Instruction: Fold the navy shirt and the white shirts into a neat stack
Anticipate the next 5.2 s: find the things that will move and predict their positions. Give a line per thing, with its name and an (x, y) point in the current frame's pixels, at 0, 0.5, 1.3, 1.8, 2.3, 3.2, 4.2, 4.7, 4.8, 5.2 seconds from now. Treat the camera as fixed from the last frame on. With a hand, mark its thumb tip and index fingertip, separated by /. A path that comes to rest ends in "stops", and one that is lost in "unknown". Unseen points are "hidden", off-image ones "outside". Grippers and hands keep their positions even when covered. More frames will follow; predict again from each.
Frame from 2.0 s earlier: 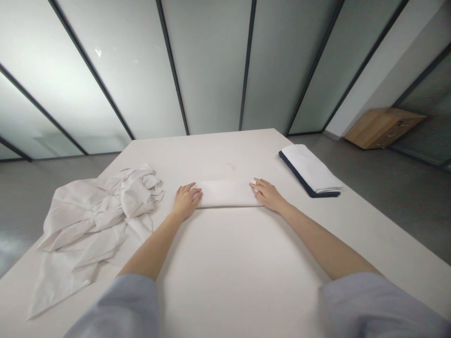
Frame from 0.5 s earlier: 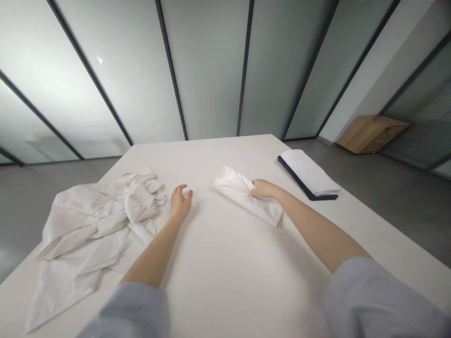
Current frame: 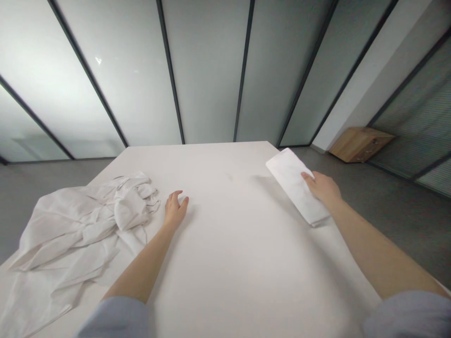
folded white shirt: (296, 185) (299, 175) (310, 177) stops
white long-sleeved shirt: (134, 202) (134, 202) (134, 202) (134, 202) (129, 201) (113, 171) (215, 190) (212, 197) stops
left hand: (185, 198)/(183, 193) (186, 201)/(183, 195) (192, 208)/(192, 201) (193, 208)/(192, 200) (160, 193)/(151, 185) (99, 144)/(103, 154) (209, 202)/(208, 201) (183, 198)/(185, 195) (176, 196)/(176, 192) unknown
right hand: (302, 174)/(308, 179) (306, 174)/(311, 175) (244, 202)/(242, 194) (244, 202)/(243, 195) (244, 202)/(243, 195) (244, 201)/(243, 195) (238, 208)/(237, 207) (237, 206)/(240, 209) (242, 202)/(245, 209) (251, 201)/(249, 196)

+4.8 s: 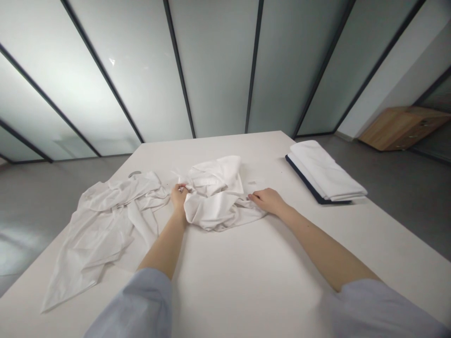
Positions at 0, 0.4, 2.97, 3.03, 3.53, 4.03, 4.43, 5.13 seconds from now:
white long-sleeved shirt: (217, 192) (220, 193) (216, 206) (215, 206) (223, 196) (223, 198) (222, 195) (232, 202)
right hand: (249, 196)/(254, 203) (259, 195)/(258, 190) (248, 204)/(240, 195) (247, 203)/(241, 198) (295, 147)/(285, 145) (258, 198)/(261, 186) (264, 191)/(261, 192) (288, 188)/(285, 179)

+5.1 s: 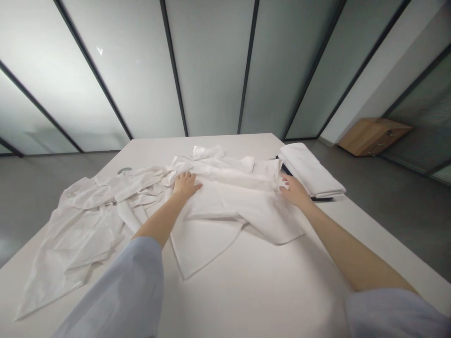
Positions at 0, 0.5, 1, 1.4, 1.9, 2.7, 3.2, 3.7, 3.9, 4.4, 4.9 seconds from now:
white long-sleeved shirt: (225, 199) (224, 197) (223, 216) (223, 206) (222, 222) (223, 217) stops
left hand: (201, 185)/(196, 179) (205, 189)/(201, 182) (208, 213)/(205, 196) (201, 193)/(198, 186) (199, 204)/(194, 195) (211, 191)/(204, 182) unknown
right hand: (278, 186)/(275, 178) (251, 197)/(252, 188) (253, 213)/(252, 203) (247, 192)/(247, 184) (250, 208)/(249, 197) (282, 167)/(279, 169) (241, 173)/(236, 177) (258, 189)/(255, 184) (254, 191)/(255, 181) (260, 188)/(262, 176) (258, 180)/(254, 176)

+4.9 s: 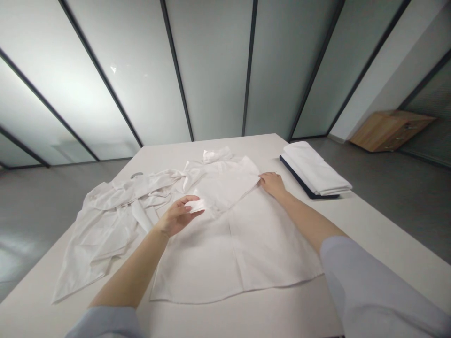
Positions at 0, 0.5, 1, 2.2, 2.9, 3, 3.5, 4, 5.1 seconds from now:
left hand: (190, 209)/(196, 201) (203, 214)/(200, 215) (203, 231)/(208, 210) (208, 199)/(207, 191) (195, 188)/(192, 180) (197, 191)/(195, 183) (199, 188)/(196, 179) (208, 178)/(207, 168) (212, 195)/(214, 189)
right hand: (262, 179)/(258, 176) (267, 179)/(261, 175) (261, 183)/(263, 176) (250, 191)/(248, 185) (250, 191)/(248, 185) (250, 191)/(248, 186) (250, 191)/(247, 185) (249, 190)/(247, 185) (231, 170)/(234, 170)

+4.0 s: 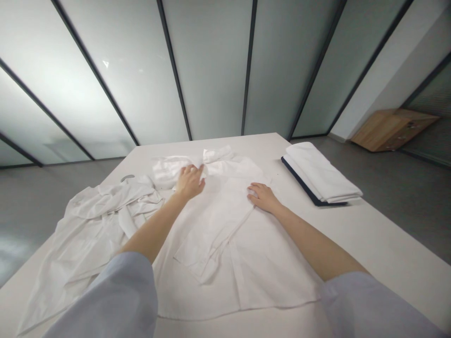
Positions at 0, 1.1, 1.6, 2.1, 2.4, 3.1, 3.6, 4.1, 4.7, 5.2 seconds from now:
white long-sleeved shirt: (224, 221) (223, 221) (224, 222) (228, 218) (226, 220) (227, 220) (230, 233) stops
left hand: (204, 183)/(203, 171) (208, 201)/(210, 194) (208, 200)/(209, 192) (202, 198)/(208, 192) (201, 195)/(207, 191) (202, 197)/(197, 189) (190, 185)/(185, 180) (186, 173)/(186, 176) (193, 179)/(189, 173) (180, 170)/(178, 170)
right hand: (249, 195)/(247, 190) (229, 173)/(232, 173) (257, 183)/(253, 180) (274, 205)/(275, 195) (271, 200)/(273, 205) (272, 198)/(269, 194) (272, 200)/(271, 201) (271, 200)/(269, 200) stops

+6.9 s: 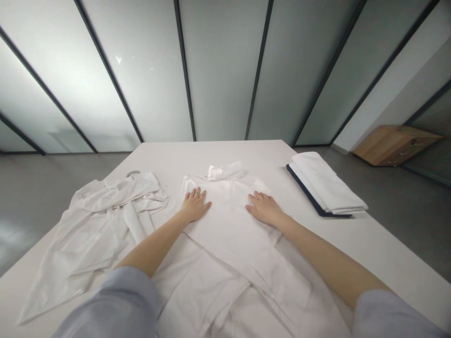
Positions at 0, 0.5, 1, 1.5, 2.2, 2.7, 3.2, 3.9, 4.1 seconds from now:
white long-sleeved shirt: (230, 253) (229, 251) (228, 252) (228, 251) (225, 254) (228, 230) (227, 205) (229, 198) (229, 198)
left hand: (210, 203)/(205, 192) (211, 183)/(209, 178) (203, 185)/(207, 182) (217, 190)/(210, 180) (232, 219)/(225, 205) (232, 200)/(226, 188) (225, 206)/(218, 196) (216, 207)/(211, 196) (212, 208)/(209, 210)
right hand: (247, 206)/(248, 197) (243, 181)/(245, 177) (251, 182)/(247, 182) (233, 191)/(235, 182) (235, 190)/(236, 182) (237, 207)/(237, 197) (234, 197)/(236, 187) (248, 216)/(247, 203) (249, 217)/(249, 204)

